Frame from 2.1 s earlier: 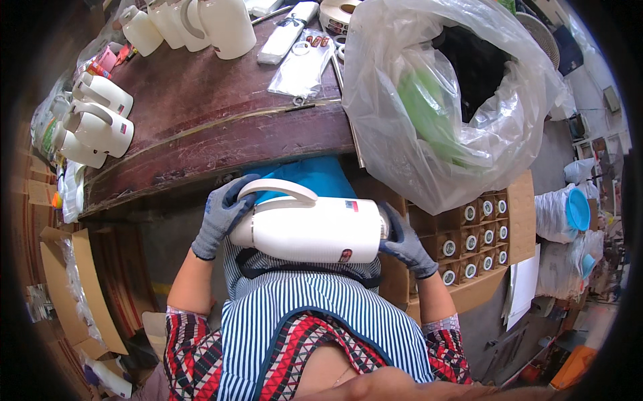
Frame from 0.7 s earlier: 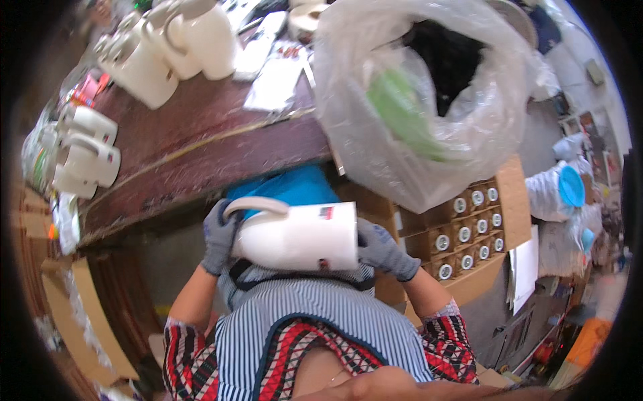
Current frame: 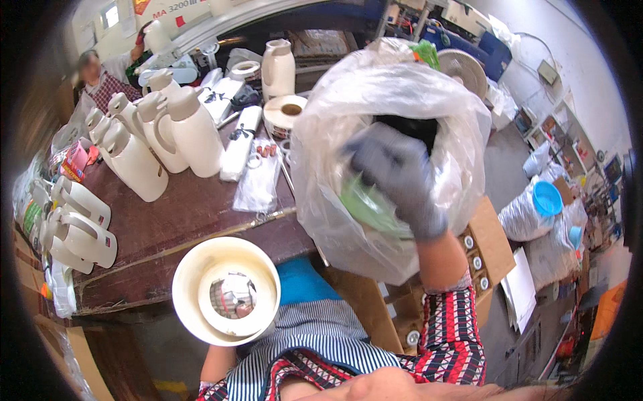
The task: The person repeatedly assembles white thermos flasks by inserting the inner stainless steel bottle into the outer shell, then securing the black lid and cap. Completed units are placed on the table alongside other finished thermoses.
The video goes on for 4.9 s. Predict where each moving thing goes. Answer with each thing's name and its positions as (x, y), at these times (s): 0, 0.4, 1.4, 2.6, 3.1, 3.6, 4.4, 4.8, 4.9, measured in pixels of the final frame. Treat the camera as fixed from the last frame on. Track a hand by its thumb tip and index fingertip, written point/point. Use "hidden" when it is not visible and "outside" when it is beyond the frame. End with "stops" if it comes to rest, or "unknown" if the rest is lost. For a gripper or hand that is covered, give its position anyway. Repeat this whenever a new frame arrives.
white thermos shell with handle: (227, 296) (237, 317) (270, 327) (288, 323) (290, 320) (292, 318) (274, 317) (229, 302) (231, 301)
shiny silver inner bottle: (233, 296) (243, 315) (282, 339) (310, 335) (313, 331) (313, 329) (292, 314) (243, 283) (253, 279)
round black base cap: hidden hidden (247, 252) (228, 269) (233, 267) (244, 265) (241, 241) (220, 251) (198, 286)
left hand: (230, 282)/(240, 276) (226, 302)/(234, 297) (233, 286)/(241, 272) (253, 285)/(254, 272) (245, 281)/(249, 273) (248, 287)/(251, 273) (223, 302)/(227, 299) (183, 311)/(186, 311) (182, 303)/(185, 306)
right hand: (348, 163)/(344, 154) (406, 119)/(409, 102) (255, 233)/(249, 219) (239, 283)/(221, 268) (243, 278)/(230, 265) (252, 276)/(238, 260) (245, 262)/(230, 233) (216, 271)/(211, 221) (214, 317)/(189, 251)

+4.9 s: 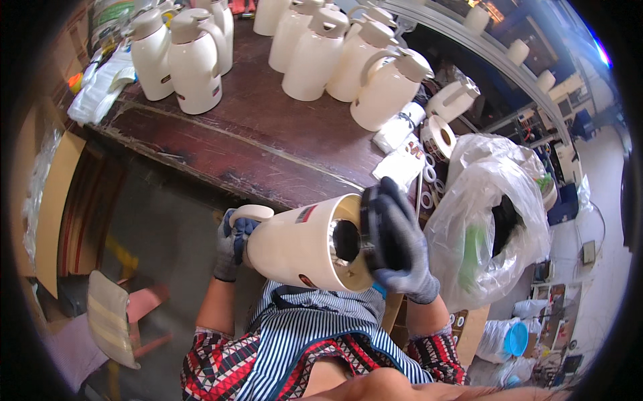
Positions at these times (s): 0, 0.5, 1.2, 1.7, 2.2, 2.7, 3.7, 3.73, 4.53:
white thermos shell with handle: (303, 246) (329, 262) (356, 245) (355, 242) (366, 255) (370, 252) (335, 267) (330, 263) (297, 252)
round black base cap: (375, 233) (391, 266) (429, 249) (425, 260) (422, 268) (409, 271) (385, 276) (384, 270) (347, 248)
small metal T-shaped key: (387, 203) (387, 203) (387, 203) (387, 203) (387, 203) (387, 203) (387, 203) (387, 203) (374, 231)
left hand: (244, 214)/(245, 219) (295, 217)/(297, 213) (263, 228)/(256, 213) (298, 234)/(293, 223) (303, 228)/(300, 219) (324, 252)/(319, 238) (277, 241)/(277, 240) (266, 231)/(268, 234) (242, 235)/(243, 225)
right hand: (376, 271)/(382, 194) (383, 320)/(386, 256) (424, 288)/(435, 214) (429, 238)/(397, 225) (433, 260)/(421, 226) (423, 263)/(399, 241) (400, 254)/(382, 245) (398, 250)/(384, 239) (375, 248)/(376, 231)

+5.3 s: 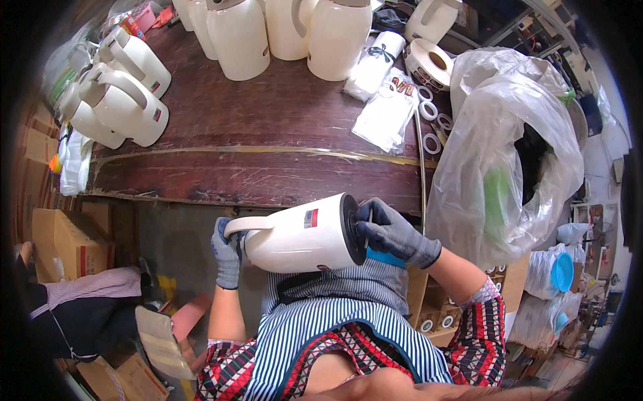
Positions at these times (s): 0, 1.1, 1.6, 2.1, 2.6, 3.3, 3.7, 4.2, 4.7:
white thermos shell with handle: (297, 239) (297, 243) (325, 237) (318, 237) (295, 231) (295, 231) (279, 236) (141, 121) (136, 104)
round black base cap: (354, 230) (332, 242) (385, 232) (363, 223) (346, 216) (364, 230) hidden hidden hidden
small metal T-shaped key: (360, 223) (390, 174) (390, 174) (390, 174) (390, 165) (377, 228) (387, 195) (395, 165) (395, 171)
left hand: (236, 228)/(234, 226) (261, 213)/(270, 206) (270, 225)/(270, 218) (253, 231)/(248, 228) (248, 232)/(253, 228) (217, 229)/(212, 217) (216, 266)/(202, 233) (122, 86)/(117, 78) outside
right hand: (359, 225)/(358, 219) (337, 284)/(308, 241) (381, 222)/(369, 193) (365, 224)/(364, 193) (386, 173)/(395, 160) (370, 233)/(373, 225) (353, 227)/(345, 215) (392, 165)/(392, 157) (378, 191)/(393, 160)

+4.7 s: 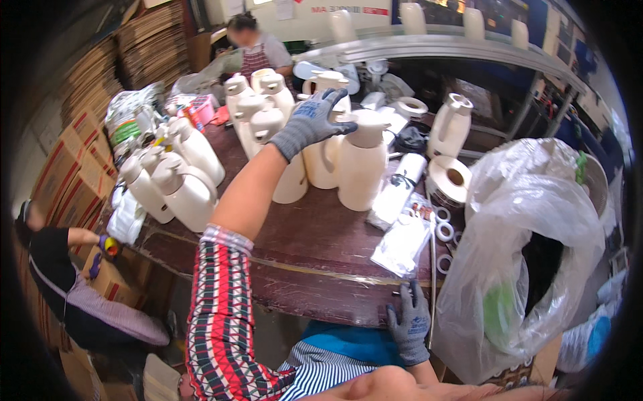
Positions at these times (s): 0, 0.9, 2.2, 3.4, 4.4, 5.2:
white thermos shell with handle: (362, 163) (356, 364) (372, 361) (383, 389) (398, 392) (396, 392)
left hand: (352, 127)/(343, 90) (306, 321)/(311, 298) outside/(444, 371) (341, 344)/(342, 330) (376, 359)/(371, 342) (369, 361)/(369, 345)
right hand: (389, 309)/(404, 283) outside/(379, 387) outside/(450, 390) (416, 400)/(425, 366) (405, 392)/(408, 367) (407, 397)/(408, 375)

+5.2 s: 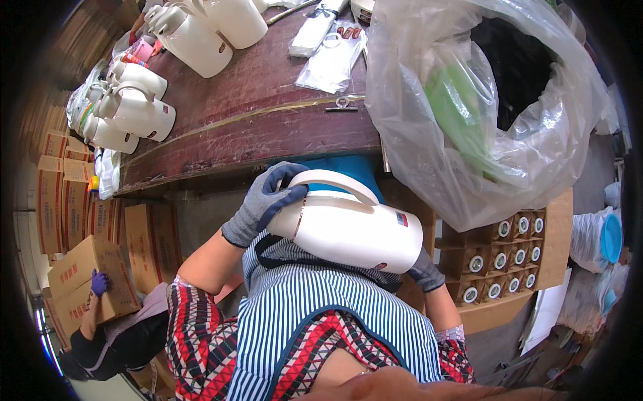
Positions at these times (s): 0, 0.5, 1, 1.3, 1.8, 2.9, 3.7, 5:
white thermos shell with handle: (350, 231) (343, 184) (243, 208) (253, 233) (296, 234) (286, 224) (272, 212) (171, 186)
shiny silver inner bottle: hidden (358, 158) (256, 204) (263, 236) (324, 248) (338, 234) (306, 206) hidden
round black base cap: hidden hidden hidden hidden (292, 149) (299, 152) (290, 126) (255, 142)
left hand: (305, 191)/(308, 174) (281, 159)/(296, 146) (269, 161)/(281, 153) (266, 184)/(278, 176) (293, 171)/(307, 165) (286, 174)/(300, 165) (245, 198)/(257, 197) (174, 176)/(178, 159)
right hand: (390, 251)/(389, 223) (370, 188)/(388, 139) (486, 55)/(495, 47) (509, 31)/(513, 20) (314, 177)/(301, 170) (307, 169)/(291, 147) (293, 153)/(285, 114) (258, 152)/(242, 90)

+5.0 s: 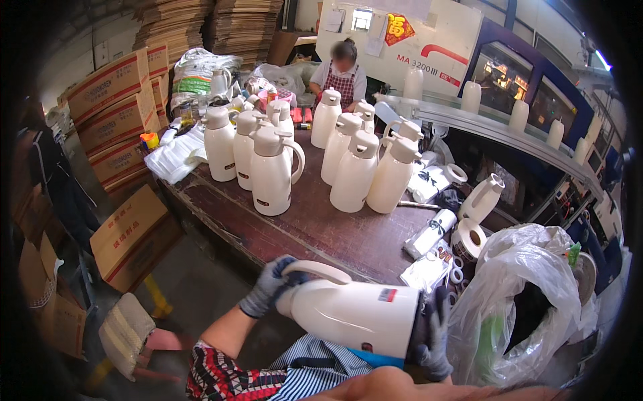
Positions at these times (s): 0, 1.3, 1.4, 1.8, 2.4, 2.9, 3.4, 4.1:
small metal T-shaped key: (420, 311) (420, 311) (420, 311) (420, 311) (420, 311) (409, 337) (390, 334) (373, 354)
white thermos shell with handle: (352, 315) (382, 344) (381, 347) (373, 353) (358, 341) (329, 335) (327, 337) (317, 356)
round black base cap: (420, 327) (430, 367) (427, 365) (418, 358) (405, 347) (371, 337) (370, 344) (356, 371)
left hand: (296, 276)/(299, 261) (336, 316)/(334, 304) (339, 348)/(339, 339) (334, 339)/(338, 326) (305, 318)/(304, 311) (290, 305)/(289, 305) (285, 308)/(288, 302) (299, 356)/(330, 344)
right hand: (414, 331)/(436, 297) (438, 352)/(430, 330) (426, 350)/(412, 337) (417, 359)/(408, 347) (411, 326)/(407, 312) (399, 348)/(403, 336) (387, 341)/(388, 331) (382, 364)/(374, 362)

